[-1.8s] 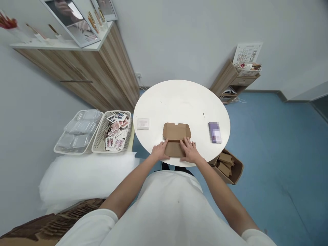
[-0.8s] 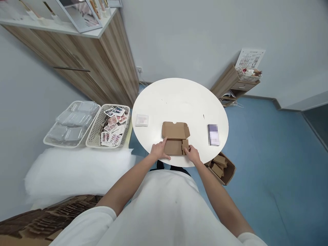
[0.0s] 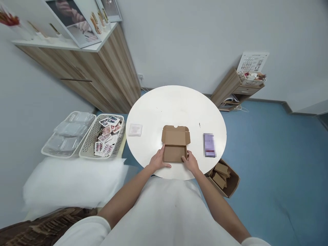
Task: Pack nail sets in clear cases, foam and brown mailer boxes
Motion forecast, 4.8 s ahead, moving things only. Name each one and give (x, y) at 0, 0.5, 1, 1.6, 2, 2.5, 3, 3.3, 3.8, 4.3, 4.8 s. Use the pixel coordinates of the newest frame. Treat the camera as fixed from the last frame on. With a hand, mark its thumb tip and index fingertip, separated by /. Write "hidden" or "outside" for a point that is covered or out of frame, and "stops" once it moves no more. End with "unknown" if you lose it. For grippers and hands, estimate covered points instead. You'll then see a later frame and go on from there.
brown cardboard mailer box: (175, 145) (182, 138) (182, 136) stops
foam-wrapped nail case: (135, 130) (135, 130) (135, 130) (135, 130) (135, 130) (135, 129) (142, 136) (162, 138) (185, 142) stops
left hand: (171, 168)/(164, 145) (177, 156)/(170, 144) (179, 157)/(168, 143) (167, 152)/(162, 145) (136, 140)/(130, 135) (133, 133)/(132, 129) (141, 142)/(140, 136) (158, 142)/(156, 136) (177, 145)/(176, 139) (176, 151)/(178, 145) (174, 157)/(177, 149)
right hand: (184, 157)/(186, 153) (188, 156)/(191, 147) (188, 157)/(193, 145) (191, 157)/(198, 148) (155, 148)/(157, 142) (139, 132)/(142, 127) (148, 142)/(150, 135) (166, 144)/(167, 135) (184, 148)/(186, 138) (181, 152)/(180, 146) (179, 155)/(179, 147)

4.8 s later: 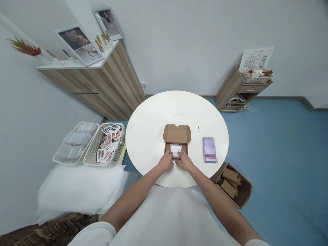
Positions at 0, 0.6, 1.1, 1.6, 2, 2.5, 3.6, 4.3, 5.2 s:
brown cardboard mailer box: (177, 139) (177, 142) (176, 141) (177, 149) (177, 152) stops
left hand: (171, 163)/(175, 154) (160, 133)/(164, 137) (158, 134)/(167, 137) (162, 140)/(167, 141) (167, 154)/(163, 148) (167, 159)/(163, 149) (167, 155)/(165, 147) (167, 155)/(166, 146) (164, 154)/(165, 151)
right hand: (177, 162)/(177, 152) (197, 133)/(190, 135) (197, 133)/(187, 133) (196, 141)/(188, 141) (190, 158)/(188, 151) (188, 165)/(190, 153) (191, 153)/(187, 151) (190, 153)/(188, 150) (190, 157)/(191, 152)

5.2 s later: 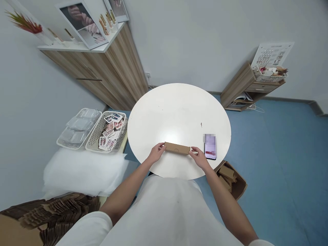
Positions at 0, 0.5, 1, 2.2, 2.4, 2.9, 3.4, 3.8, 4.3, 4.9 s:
brown cardboard mailer box: (177, 148) (175, 154) (170, 158) (192, 173) (218, 186) (266, 209) hidden hidden hidden hidden
left hand: (165, 147)/(166, 144) (162, 155)/(164, 149) (159, 165)/(159, 157) (186, 166)/(183, 159) (213, 178)/(208, 169) (263, 205)/(252, 187) (221, 191)/(216, 180) (170, 170)/(170, 163) (137, 162)/(137, 157) (113, 155)/(111, 152)
right hand: (190, 152)/(191, 148) (188, 157)/(187, 152) (179, 167)/(184, 159) (200, 182)/(206, 173) (225, 196)/(232, 189) (271, 224)/(279, 223) (232, 202)/(238, 194) (186, 175)/(190, 165) (145, 165)/(146, 160) (130, 148)/(129, 146)

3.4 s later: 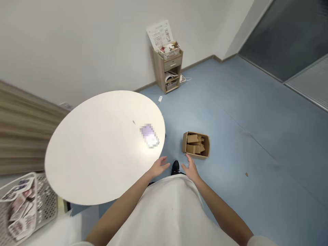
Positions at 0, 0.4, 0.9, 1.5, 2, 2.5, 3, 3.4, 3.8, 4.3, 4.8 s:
card of pink press-on nails: (28, 223) (28, 223) (28, 223) (28, 223) (29, 226) (21, 226) (49, 202) (91, 181) (108, 175) (106, 183) (104, 176)
left hand: (169, 164)/(167, 158) (113, 188)/(115, 180) (72, 213)/(75, 206) (30, 237)/(29, 233) (20, 238)/(20, 234) (13, 237)/(11, 233) (35, 204)/(42, 197) (79, 182)/(84, 177) (103, 185)/(106, 177) (96, 185)/(102, 184) (98, 184)/(101, 183)
right hand: (183, 165)/(186, 155) (133, 178)/(136, 166) (78, 209)/(82, 202) (51, 208)/(52, 205) (30, 221)/(27, 218) (18, 224)/(24, 221) (43, 200)/(54, 195) (89, 187)/(96, 182) (107, 171)/(113, 169) (101, 175)/(104, 173) (105, 176)/(109, 170)

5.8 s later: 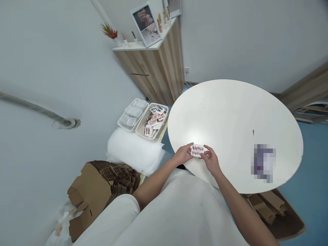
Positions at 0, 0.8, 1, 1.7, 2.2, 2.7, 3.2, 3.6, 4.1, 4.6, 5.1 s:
card of pink press-on nails: (198, 150) (178, 138) (177, 138) (175, 132) (175, 131) (175, 130) stops
left hand: (193, 158)/(194, 144) (173, 142)/(176, 133) (173, 142)/(174, 133) (172, 138)/(172, 129) (172, 137)/(172, 127) (171, 136)/(172, 127) (171, 136)/(172, 127) (171, 137)/(170, 128) (171, 157)/(171, 152) (156, 166)/(156, 161) (137, 153)/(135, 146)
right hand: (201, 154)/(203, 146) (181, 143)/(182, 135) (178, 144)/(182, 135) (175, 139)/(180, 130) (175, 138)/(180, 129) (175, 137)/(180, 129) (175, 138)/(180, 129) (176, 141)/(181, 133) (180, 155)/(182, 148) (172, 156)/(173, 153) (142, 146)/(145, 142)

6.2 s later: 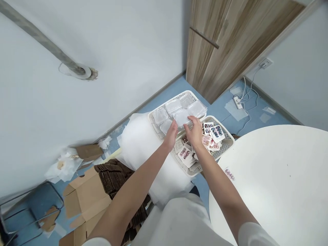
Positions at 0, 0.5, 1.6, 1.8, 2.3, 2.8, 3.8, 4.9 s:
clear plastic case: (181, 118) (187, 160) outside outside outside outside outside outside
left hand: (174, 123)/(177, 118) (176, 159)/(179, 147) outside outside outside outside outside outside
right hand: (185, 125)/(187, 117) (193, 163)/(197, 154) outside outside outside outside outside outside

